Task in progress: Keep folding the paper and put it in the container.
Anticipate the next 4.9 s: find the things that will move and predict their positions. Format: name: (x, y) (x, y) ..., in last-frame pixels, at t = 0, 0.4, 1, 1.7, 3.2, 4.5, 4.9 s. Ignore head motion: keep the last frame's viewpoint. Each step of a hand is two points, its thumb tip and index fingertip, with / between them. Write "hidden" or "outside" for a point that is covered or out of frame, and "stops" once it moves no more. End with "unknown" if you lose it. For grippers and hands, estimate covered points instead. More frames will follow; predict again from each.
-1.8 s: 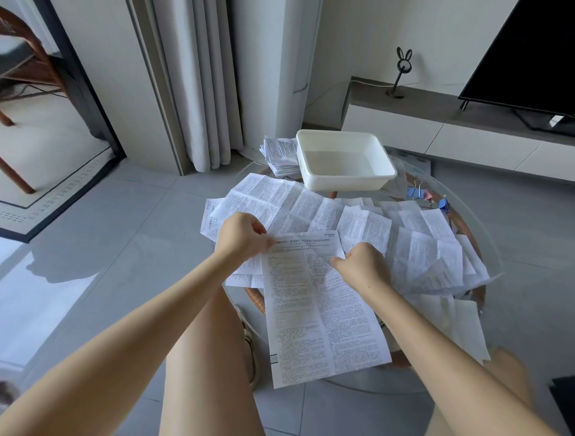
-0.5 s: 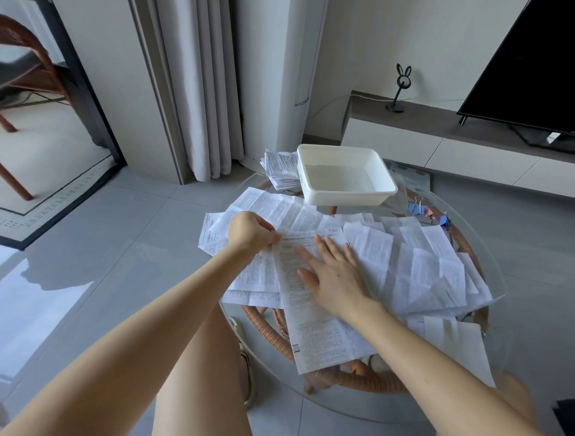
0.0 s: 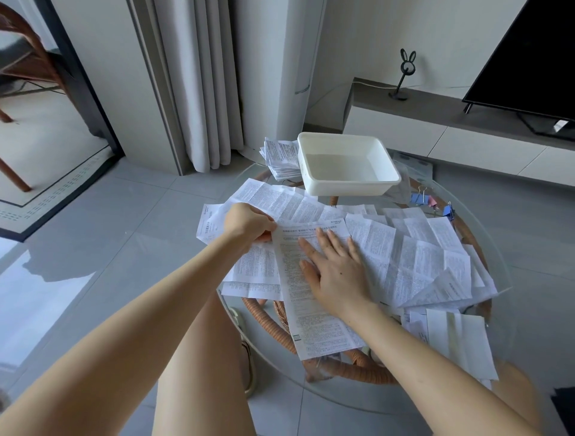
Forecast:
white printed leaflet: (319, 286) (318, 286) (316, 286) (327, 276) (331, 286) (337, 329) (335, 323)
left hand: (272, 229)/(272, 225) (268, 224)/(271, 223) (323, 341)/(345, 345) (316, 347)/(339, 352) (239, 353)/(301, 364) (295, 324)/(284, 325) (287, 329)/(326, 324)
right hand: (303, 258)/(301, 233) (304, 257)/(300, 230) (306, 261)/(300, 231) (365, 325)/(347, 307) (396, 383)/(385, 373) (355, 308)/(366, 310) (359, 296)/(367, 305)

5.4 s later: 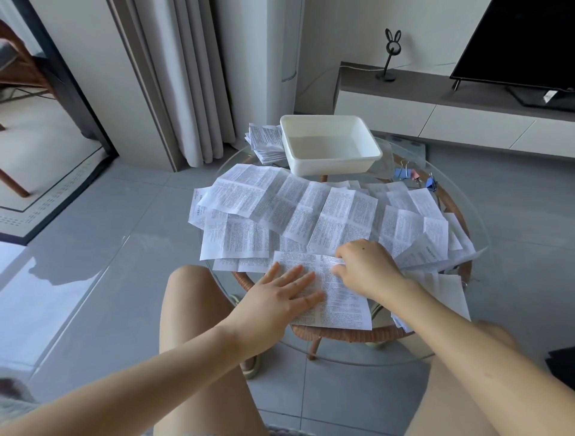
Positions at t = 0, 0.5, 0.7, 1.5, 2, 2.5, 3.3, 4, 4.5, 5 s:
white printed leaflet: (322, 290) (322, 290) (317, 289) (318, 291) (318, 291) (305, 326) (318, 314) (311, 315) stops
left hand: (271, 304)/(312, 292) (271, 304)/(323, 282) (286, 303)/(320, 287) (301, 312)/(322, 289) (286, 311)/(311, 292) (255, 323)/(284, 318) (295, 321)/(284, 304) (286, 301)/(276, 272) (279, 277)/(271, 282) (278, 299)/(286, 289)
right hand: (331, 259)/(340, 257) (332, 261)/(345, 268) (340, 287)/(334, 293) (343, 323)/(333, 317) (366, 344)/(340, 304) (335, 368)/(341, 366) (338, 304)/(362, 325) (330, 304)/(357, 318) (328, 302)/(356, 318) (333, 298)/(348, 312)

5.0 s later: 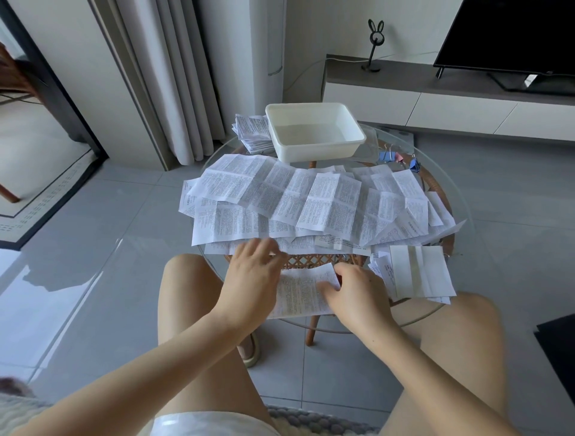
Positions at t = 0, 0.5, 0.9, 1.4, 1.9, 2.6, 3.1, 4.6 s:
white printed leaflet: (301, 291) (305, 289) (310, 293) (313, 297) (313, 298) (235, 32) (263, 119) (257, 126)
left hand: (271, 279)/(277, 269) (298, 298)/(295, 290) (298, 302)/(293, 294) (300, 315)/(301, 276) (284, 311)/(318, 297) (201, 44)/(214, 58) (244, 123)/(248, 122) (224, 117)/(231, 116)
right hand: (323, 274)/(337, 286) (310, 306)/(326, 261) (349, 304)/(329, 273) (335, 299)/(328, 261) (359, 304)/(325, 256) (322, 131)/(315, 115) (321, 168)/(311, 165) (289, 140)/(284, 147)

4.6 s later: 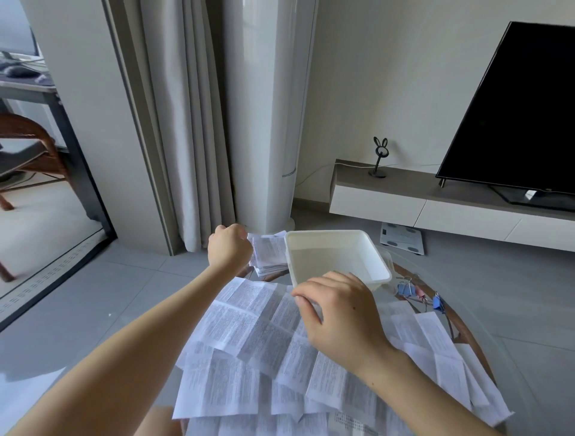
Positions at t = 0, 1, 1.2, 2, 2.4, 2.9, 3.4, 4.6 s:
white printed leaflet: (286, 335) (279, 320) (257, 288) outside outside outside outside outside
left hand: (234, 240)/(242, 237) (175, 276)/(195, 267) (168, 284)/(187, 257) outside (279, 427)/(295, 412) (349, 398)/(354, 378) (352, 357)/(312, 387) (347, 382)/(342, 402)
right hand: (302, 297)/(296, 304) (296, 328)/(294, 348) (329, 297)/(318, 321) (394, 431)/(383, 417) outside outside (352, 404)/(392, 424) (361, 404)/(367, 408)

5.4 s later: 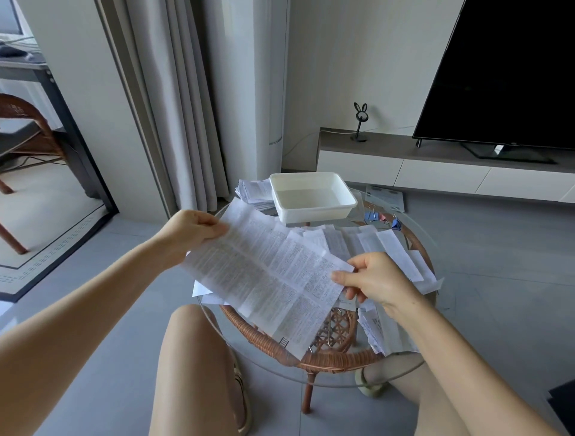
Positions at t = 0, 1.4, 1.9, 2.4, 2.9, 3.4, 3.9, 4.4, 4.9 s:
white printed leaflet: (268, 274) (299, 311) (302, 315) (304, 312) stops
left hand: (229, 228)/(229, 232) (275, 297)/(279, 292) (260, 330)/(272, 325) (260, 320)/(265, 323) (285, 300)/(290, 302) (284, 314)/(288, 301) (291, 317)/(288, 302) (294, 316)/(288, 293) (297, 313)/(294, 282)
right hand: (331, 277)/(336, 279) (300, 369)/(295, 365) (313, 319)/(319, 328) (304, 284)/(315, 292) (307, 280)/(316, 287) (305, 277)/(312, 282) (313, 280)/(311, 278) (304, 344)/(305, 338) (329, 341)/(331, 342)

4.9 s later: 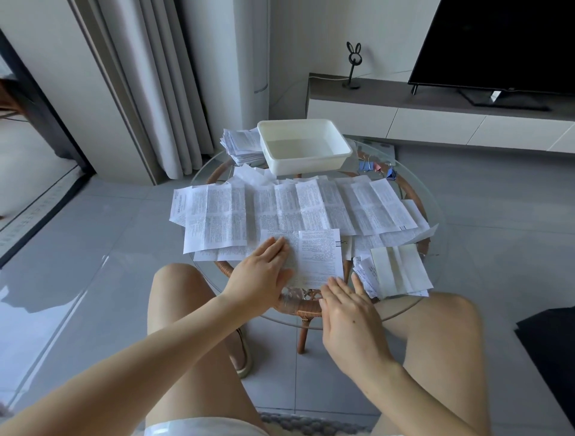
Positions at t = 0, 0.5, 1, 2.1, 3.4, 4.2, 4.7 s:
white printed leaflet: (300, 259) (300, 259) (300, 264) (293, 236) (287, 276) (283, 268) (280, 271)
left hand: (293, 264)/(289, 235) (292, 264)/(290, 234) (278, 274)/(287, 241) (273, 225)/(271, 231) (231, 312)/(264, 293) (278, 269)/(273, 281) (273, 282)/(277, 276)
right hand: (326, 289)/(327, 290) (326, 295)/(326, 289) (329, 311)/(322, 301) (292, 268)/(304, 203) (291, 266)/(308, 270) (291, 261)/(302, 262) (282, 250)/(297, 258)

